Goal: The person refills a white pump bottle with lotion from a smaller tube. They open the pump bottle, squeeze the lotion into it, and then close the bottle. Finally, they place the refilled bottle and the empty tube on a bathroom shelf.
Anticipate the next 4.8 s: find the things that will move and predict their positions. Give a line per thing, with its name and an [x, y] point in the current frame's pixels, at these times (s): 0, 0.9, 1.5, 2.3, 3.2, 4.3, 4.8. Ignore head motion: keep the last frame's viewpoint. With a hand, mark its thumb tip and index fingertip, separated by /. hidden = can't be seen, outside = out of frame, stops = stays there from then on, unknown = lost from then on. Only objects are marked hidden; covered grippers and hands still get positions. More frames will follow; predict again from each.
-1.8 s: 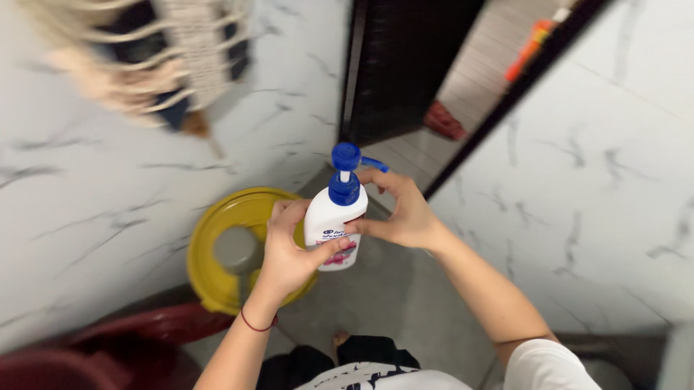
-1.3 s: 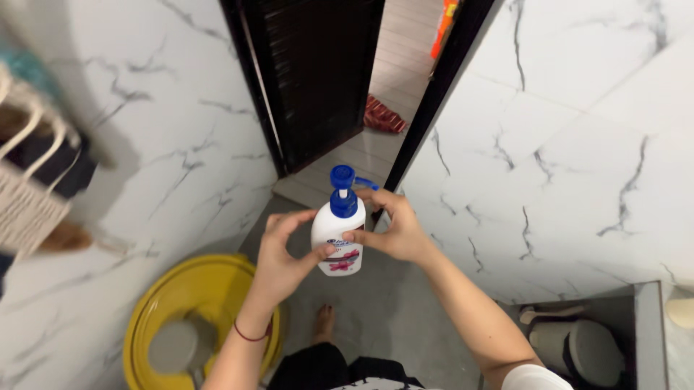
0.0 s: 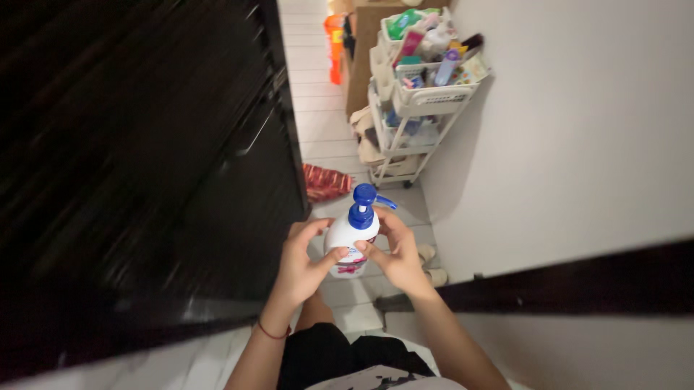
white pump bottle: [352, 241] [360, 121] [350, 74] [355, 79] [329, 40] [362, 6] [368, 5]
blue pump head: [364, 204] [368, 67] [330, 22] [334, 29] outside outside outside
black door: [146, 173] [146, 173] [157, 186] [348, 194] stops
left hand: [348, 252]/[333, 223] [326, 61]/[318, 49] [331, 62]/[296, 76] [370, 22]/[355, 25] outside outside [330, 56]/[332, 57]
right hand: [356, 245]/[363, 211] [361, 65]/[369, 48] [359, 11]/outside [373, 14]/[356, 4] outside [372, 8]/[382, 7] [348, 78]/[354, 79]

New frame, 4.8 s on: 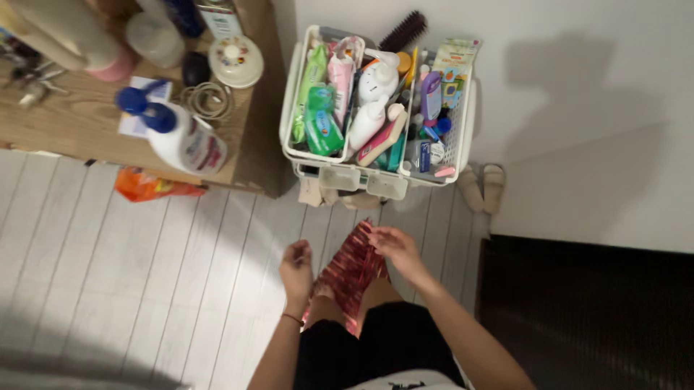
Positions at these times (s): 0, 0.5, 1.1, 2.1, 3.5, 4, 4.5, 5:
pink and blue shampoo twin-pack carton: hidden hidden hidden hidden [350, 245] [366, 267] [394, 349] [393, 226]
small white shampoo bottle with pink flowers: hidden hidden hidden hidden [361, 245] [382, 265] [415, 346] [417, 185]
left hand: [308, 251]/[306, 245] [351, 203]/[351, 193] [354, 196]/[351, 181] [356, 201]/[352, 186] [348, 248]/[343, 228] [351, 239]/[352, 245] [395, 329]/[373, 322] [442, 270]/[395, 291]
right hand: [381, 243]/[376, 232] [377, 209]/[379, 194] [360, 192]/[358, 179] [394, 162]/[390, 147] [356, 241]/[359, 220] [368, 268]/[372, 236] [371, 344]/[372, 306] [398, 180]/[383, 170]

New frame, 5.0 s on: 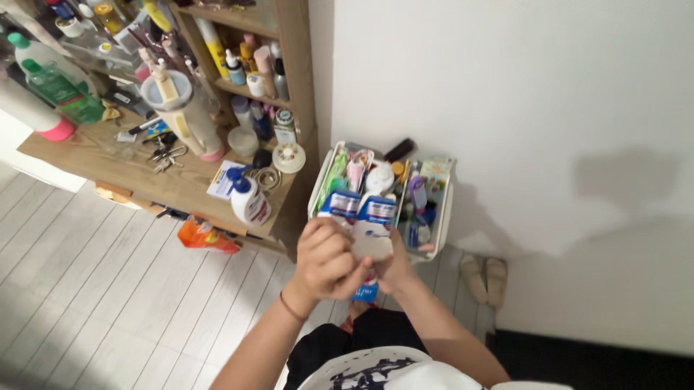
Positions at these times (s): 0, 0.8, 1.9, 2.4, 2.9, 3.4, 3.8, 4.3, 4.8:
pink and blue shampoo twin-pack carton: [360, 247] [333, 204] [274, 174] [154, 192] [184, 189] [187, 185] [181, 174] stops
small white shampoo bottle with pink flowers: [375, 225] [355, 170] [272, 66] [294, 85] [302, 128] [287, 145] [269, 164] stops
blue shampoo cap: [377, 207] [358, 147] [311, 30] [329, 62] [336, 117] [316, 145] [269, 158] [265, 156] [263, 158]
left hand: [368, 251]/[345, 260] [336, 191]/[324, 180] [257, 158]/[250, 149] [137, 184]/[126, 181] [171, 174]/[160, 185] [185, 174]/[162, 182] [184, 178]/[179, 173] [226, 188]/[215, 173] [240, 181]/[227, 161]
right hand: [374, 229]/[366, 223] [347, 154]/[341, 156] [306, 16]/[298, 31] [329, 52]/[319, 60] [334, 108]/[330, 116] [307, 136]/[313, 142] [262, 166]/[270, 152] [271, 167]/[265, 148] [269, 174]/[271, 137]

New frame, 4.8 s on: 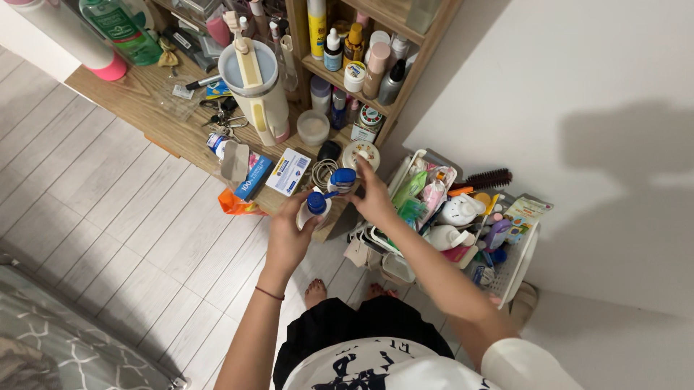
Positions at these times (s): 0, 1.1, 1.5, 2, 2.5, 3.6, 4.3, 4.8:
small white shampoo bottle with pink flowers: [343, 183] [406, 236] [418, 238] [434, 220] [437, 220] [427, 282] [401, 268] [410, 237]
blue shampoo cap: [343, 177] [394, 199] [406, 203] [435, 174] [455, 173] [413, 231] [403, 233] [419, 213]
left hand: [321, 217]/[311, 192] [382, 228]/[377, 208] [396, 215]/[390, 213] [409, 256]/[407, 255] [412, 241]/[399, 243] [412, 229]/[428, 213] [461, 243]/[445, 246] [438, 241]/[440, 212]
right hand: [344, 195]/[358, 156] [403, 233]/[404, 214] [403, 240]/[418, 227] [427, 208]/[430, 209] [428, 228]/[435, 197] [438, 296]/[395, 264] [373, 270]/[386, 230] [377, 249]/[389, 210]

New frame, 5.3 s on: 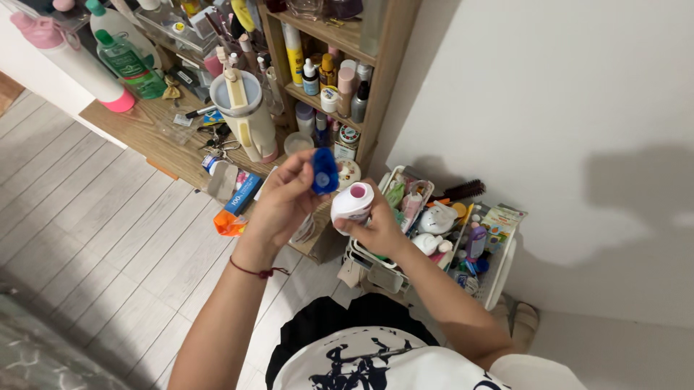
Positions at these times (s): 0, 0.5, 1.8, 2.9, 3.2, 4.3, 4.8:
blue pump head: [293, 207] [293, 207] [298, 203] [296, 209] [297, 209] [274, 195] [271, 202]
small white shampoo bottle with pink flowers: [351, 206] [339, 188] [322, 190] stops
blue shampoo cap: [324, 171] [233, 190] [262, 186] stops
left hand: [306, 168]/[321, 154] [244, 190]/[230, 182] [301, 218]/[304, 195] [299, 225]/[280, 187] [298, 231]/[294, 199] [288, 212]/[279, 187] [283, 218]/[278, 193]
right hand: [334, 224]/[345, 198] [331, 198]/[339, 180] [290, 235]/[306, 203] [284, 236]/[299, 205] [287, 239]/[300, 207] [330, 216]/[341, 191] [315, 202]/[323, 185]

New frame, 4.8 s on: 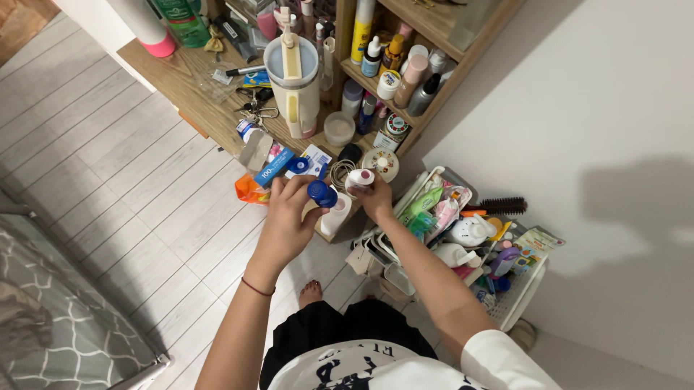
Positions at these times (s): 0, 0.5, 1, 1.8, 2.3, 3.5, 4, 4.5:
small white shampoo bottle with pink flowers: [359, 181] [375, 188] [375, 192] [377, 185] [375, 182] [368, 181] stops
left hand: [328, 211]/[329, 184] [330, 205]/[295, 171] [326, 206]/[290, 174] [323, 208]/[288, 177] [323, 209]/[289, 179] [322, 209]/[287, 180] [322, 209]/[290, 180] [318, 205]/[284, 175]
right hand: [349, 189]/[360, 173] [378, 196]/[371, 176] [375, 193]/[358, 183] [370, 188]/[355, 181] [367, 188]/[353, 179] [360, 189]/[347, 179] stops

